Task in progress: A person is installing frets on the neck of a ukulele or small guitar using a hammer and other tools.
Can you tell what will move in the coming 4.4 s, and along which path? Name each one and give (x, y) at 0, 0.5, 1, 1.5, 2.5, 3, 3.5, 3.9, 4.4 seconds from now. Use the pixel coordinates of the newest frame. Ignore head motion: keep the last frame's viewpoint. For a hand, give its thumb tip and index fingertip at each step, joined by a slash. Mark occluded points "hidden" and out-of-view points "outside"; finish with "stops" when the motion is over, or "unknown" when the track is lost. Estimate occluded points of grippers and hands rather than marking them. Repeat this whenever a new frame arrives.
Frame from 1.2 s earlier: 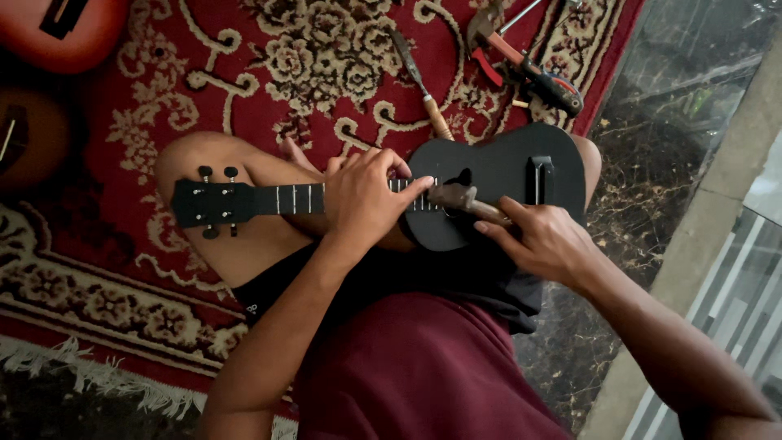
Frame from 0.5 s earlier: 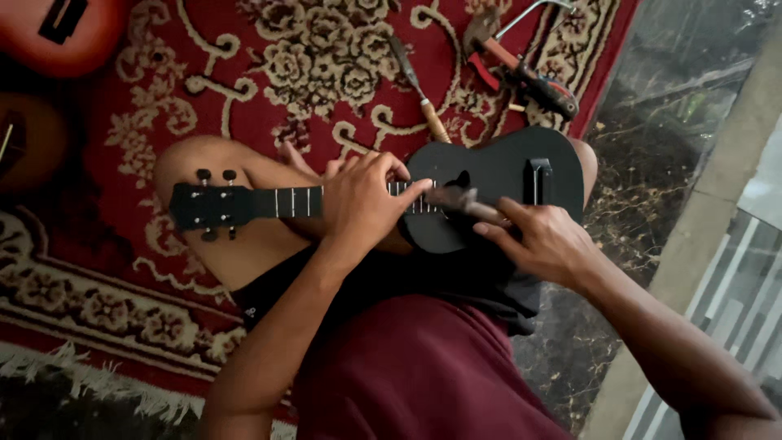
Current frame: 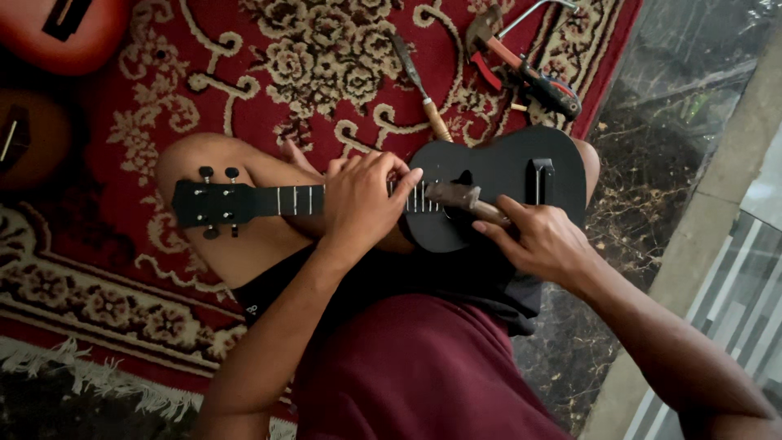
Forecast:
small wooden-handled hammer: (479, 208) (476, 210) (500, 160) (482, 188) (471, 74) (472, 92) (479, 90) stops
black ukulele: (425, 199) (425, 198) (428, 196) (428, 197) (427, 194) (424, 191) (429, 196) (453, 210) (543, 302)
left hand: (421, 175)/(402, 178) (419, 172)/(403, 174) (419, 174)/(401, 177) (413, 169)/(398, 175) (433, 177)/(393, 174) (410, 166)/(395, 167) (324, 221)/(331, 207) (236, 226)/(308, 180) (115, 360)/(215, 291)
right hand: (479, 230)/(503, 224) (478, 232)/(505, 224) (488, 187)/(518, 189) (479, 209)/(500, 204) (482, 91)/(484, 79) (478, 101)/(482, 92) (566, 129)/(552, 141) (614, 139)/(600, 125) unknown

